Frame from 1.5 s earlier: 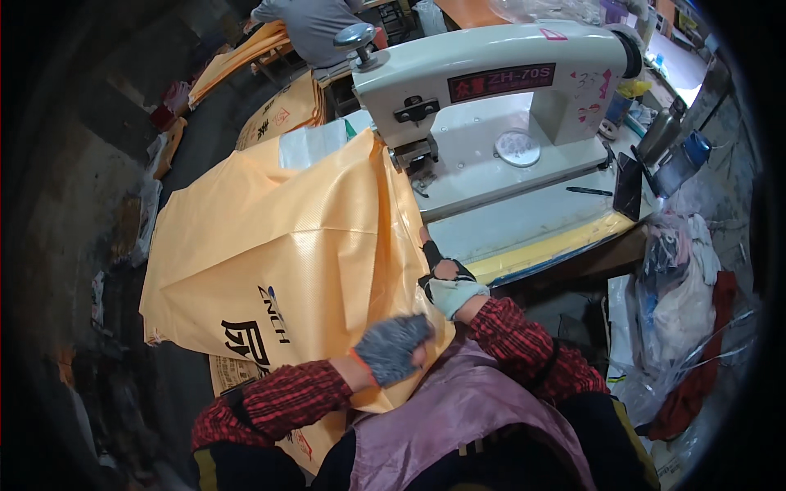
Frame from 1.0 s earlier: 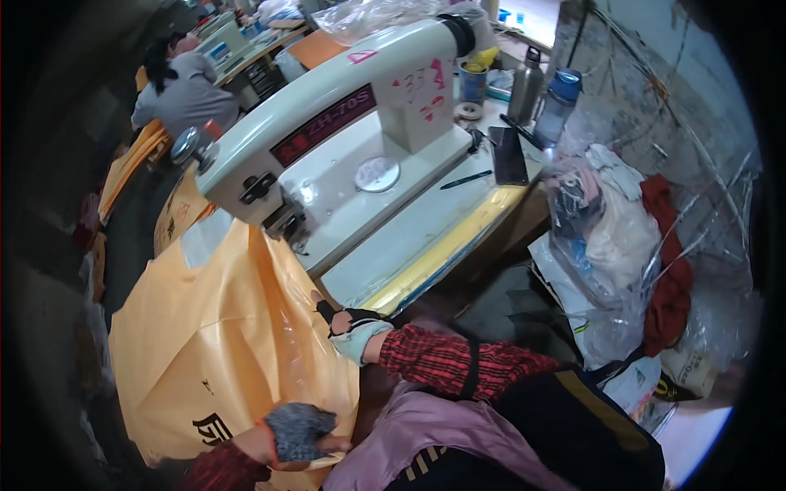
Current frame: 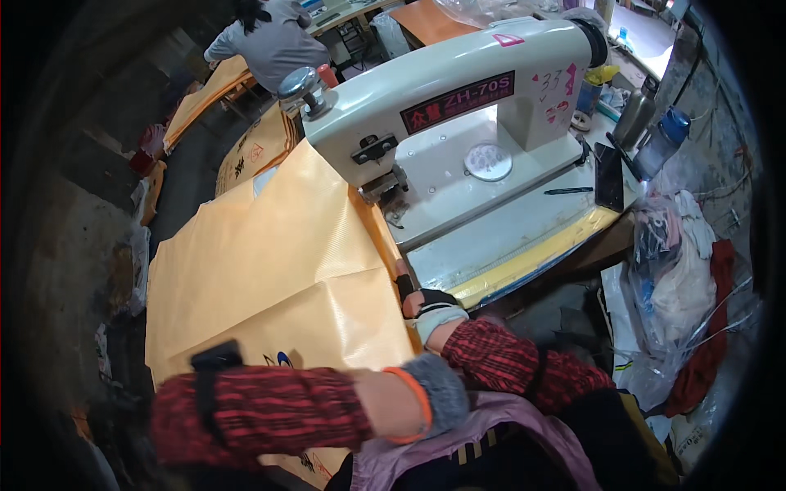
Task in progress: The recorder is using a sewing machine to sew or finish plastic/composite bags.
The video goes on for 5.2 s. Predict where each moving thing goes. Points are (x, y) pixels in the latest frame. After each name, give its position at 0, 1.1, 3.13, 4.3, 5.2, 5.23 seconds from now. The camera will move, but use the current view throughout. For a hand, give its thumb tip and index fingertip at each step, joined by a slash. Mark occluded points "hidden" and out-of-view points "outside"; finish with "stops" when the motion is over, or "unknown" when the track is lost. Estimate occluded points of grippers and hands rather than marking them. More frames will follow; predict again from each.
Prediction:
orange woven bag with plastic liner: (307, 288) (314, 275) (281, 211) (289, 280) stops
left hand: (437, 404)/(436, 402) (438, 377)/(429, 379) (355, 259)/(355, 236) (396, 359)/(376, 337) (418, 342)/(416, 332) (420, 341)/(421, 334)
right hand: (402, 304)/(407, 267) (405, 275)/(407, 239) (396, 276)/(408, 244) (428, 346)/(427, 324) (432, 385)/(424, 361) (433, 386)/(423, 363)

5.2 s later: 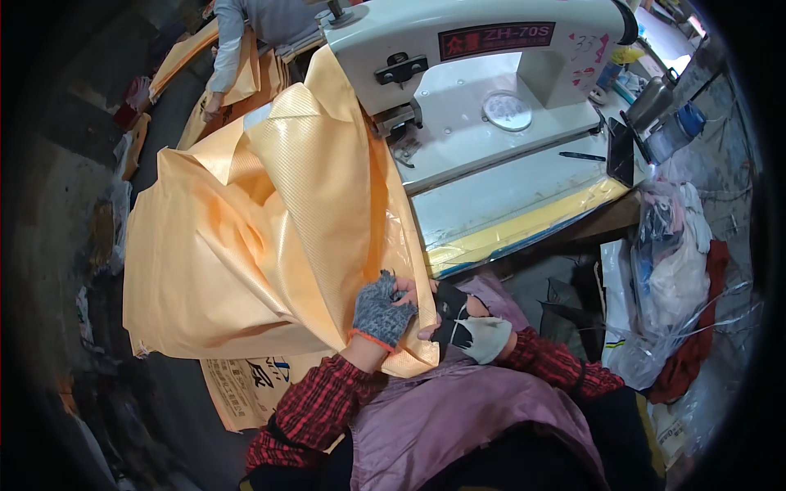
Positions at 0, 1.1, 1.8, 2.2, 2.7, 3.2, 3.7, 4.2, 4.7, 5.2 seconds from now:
orange woven bag with plastic liner: (276, 221) (284, 167) (230, 178) (275, 202) (276, 197) (141, 275) (230, 296) (216, 288) (223, 282) (227, 305)
left hand: (422, 294)/(422, 287) (417, 286)/(415, 279) (407, 257)/(394, 249) (175, 177)/(195, 187) (172, 184)/(173, 177) (79, 378)/(79, 375) (209, 403)/(212, 403) (210, 397)/(212, 396) (212, 389)/(213, 387) (351, 426)/(346, 419)
right hand: (436, 345)/(424, 319) (402, 244)/(412, 241) (357, 152)/(353, 146) (433, 311)/(416, 277) (424, 361)/(404, 348) (376, 282)/(374, 278) (326, 248)/(319, 244) (292, 188)/(281, 184) (385, 177)/(385, 175) (397, 205)/(395, 199)

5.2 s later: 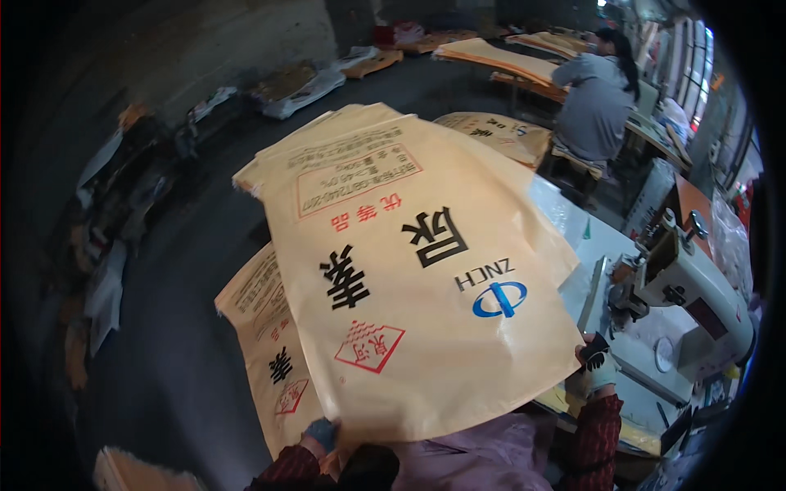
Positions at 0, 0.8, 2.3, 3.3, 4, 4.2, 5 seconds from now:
orange woven bag with plastic liner: (393, 264) (294, 334) (236, 303) stops
orange woven bag with plastic liner: (491, 166) (491, 166) (419, 229) (415, 225) (400, 223) (404, 246) (409, 263)
left hand: (333, 426)/(333, 417) (264, 453)/(261, 457) (421, 330)/(416, 322) (491, 322)/(484, 332) (460, 350)/(446, 336) (375, 349)/(370, 346) (310, 324)/(314, 326)
right hand: (575, 346)/(576, 340) (422, 359)/(423, 350) (438, 389)/(435, 381) (527, 357)/(522, 356) (426, 373)/(420, 360) (531, 316)/(542, 300) (555, 320)/(556, 311)

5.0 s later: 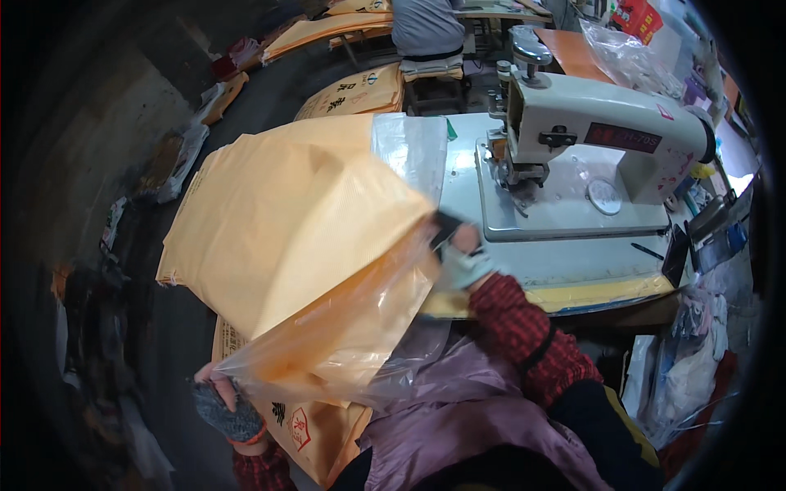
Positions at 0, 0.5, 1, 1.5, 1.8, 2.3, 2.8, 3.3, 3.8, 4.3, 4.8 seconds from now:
orange woven bag with plastic liner: (313, 264) (286, 285) (285, 291) (285, 298) (252, 319) (255, 335) (278, 309) (356, 235) (384, 254) (387, 229) (388, 248)
left hand: (212, 372)/(222, 371) (205, 414)/(202, 402) (269, 341)/(260, 337) (242, 347)/(244, 343) (213, 410)/(222, 395) (191, 420)/(188, 405) (177, 394)/(180, 380) (388, 96)/(376, 93) (469, 163)/(458, 154) (438, 193)/(432, 187) (394, 349)/(388, 351)
right hand: (432, 242)/(429, 233) (383, 200)/(377, 196) (412, 322)/(405, 313) (457, 317)/(448, 312) (430, 288)/(425, 285) (443, 290)/(440, 285) (446, 319)/(437, 310) (488, 368)/(484, 361) (515, 373)/(521, 348) (505, 330)/(514, 297) (492, 265)/(486, 239)

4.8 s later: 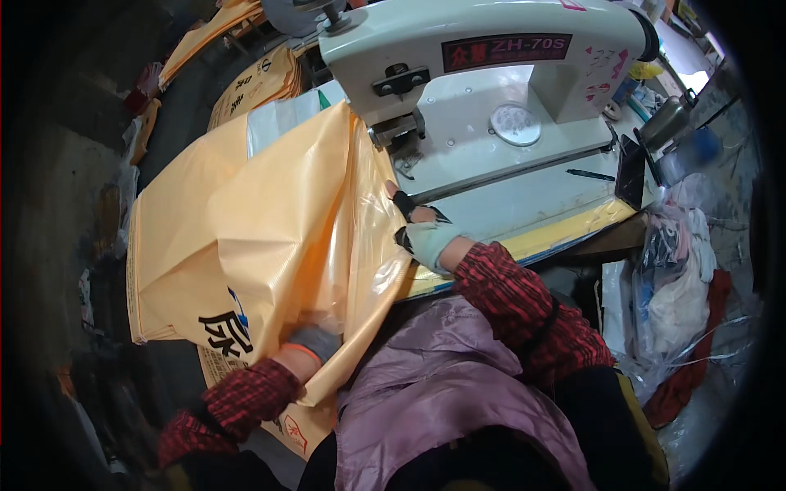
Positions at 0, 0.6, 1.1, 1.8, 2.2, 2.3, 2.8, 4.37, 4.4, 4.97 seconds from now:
orange woven bag with plastic liner: (289, 252) (291, 255) (280, 259) (283, 217) (280, 235) (288, 222) (280, 207) (279, 206) (278, 207) (272, 221)
left hand: (329, 348)/(325, 350) (355, 279)/(357, 274) (357, 385)/(351, 366) (324, 363)/(337, 349) (433, 370)/(432, 364) (395, 341)/(384, 339) (410, 354)/(402, 346) (379, 264)/(366, 246) (376, 278)/(361, 258) (391, 308)/(384, 287)
right hand: (404, 236)/(393, 208) (410, 252)/(401, 221) (409, 260)/(403, 220) (402, 249)/(406, 217) (395, 264)/(399, 252) (399, 270)/(401, 236) (396, 256)/(398, 231) (414, 316)/(415, 307) (414, 317)/(421, 306) (412, 324)/(416, 310)

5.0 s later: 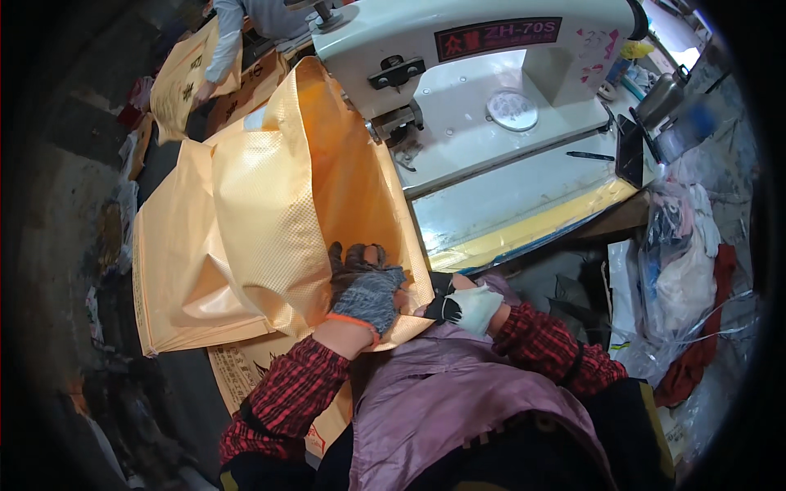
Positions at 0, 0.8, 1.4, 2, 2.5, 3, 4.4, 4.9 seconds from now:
orange woven bag with plastic liner: (276, 221) (273, 216) (276, 216) (285, 219) (286, 218) (271, 166) (145, 196) (206, 271)
left hand: (402, 301)/(394, 280) (395, 270)/(384, 266) (389, 270)/(381, 260) (422, 272)/(420, 264) (461, 330)/(444, 304) (401, 261)/(401, 256) (44, 216)/(35, 215) (210, 336)/(206, 330)
right hand: (424, 315)/(427, 301) (438, 310)/(420, 295) (432, 318)/(420, 300) (449, 296)/(432, 270) (438, 287)/(429, 268) (405, 225)/(413, 226) (421, 271)/(410, 253) (338, 369)/(322, 343)

